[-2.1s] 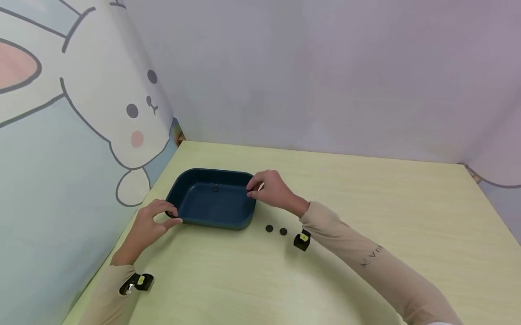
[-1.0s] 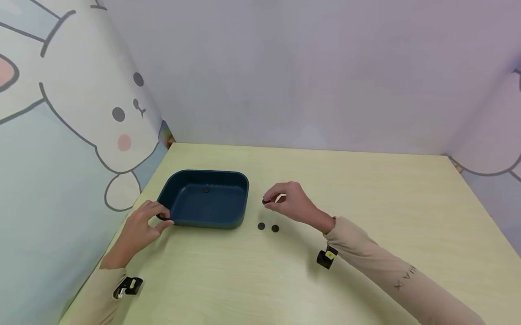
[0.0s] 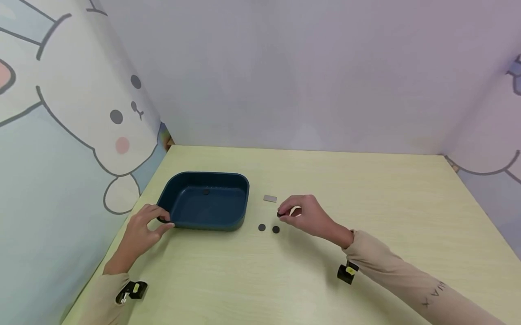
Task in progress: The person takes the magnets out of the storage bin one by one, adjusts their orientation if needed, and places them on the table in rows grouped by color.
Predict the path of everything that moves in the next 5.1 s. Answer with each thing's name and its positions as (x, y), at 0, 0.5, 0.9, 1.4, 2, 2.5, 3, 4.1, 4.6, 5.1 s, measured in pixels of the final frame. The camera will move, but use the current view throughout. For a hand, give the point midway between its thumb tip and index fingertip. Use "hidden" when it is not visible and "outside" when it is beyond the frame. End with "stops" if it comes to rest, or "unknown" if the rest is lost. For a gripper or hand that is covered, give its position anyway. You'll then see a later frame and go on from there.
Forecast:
round black magnet: (280, 215) (288, 220) (291, 226) (290, 231) stops
right hand: (280, 220) (288, 225) (291, 232) (289, 236) (289, 235) (288, 233) (285, 221) (262, 199) (252, 193) (239, 189)

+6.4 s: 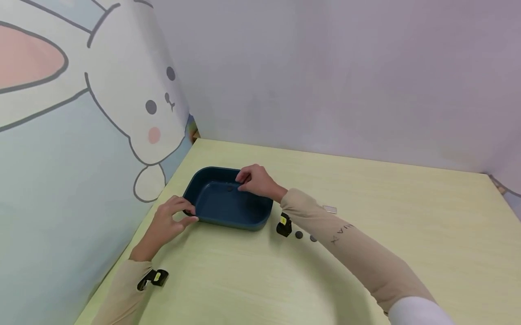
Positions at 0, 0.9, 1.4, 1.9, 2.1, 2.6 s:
right hand: (236, 186) (225, 187) (225, 188) (219, 186) stops

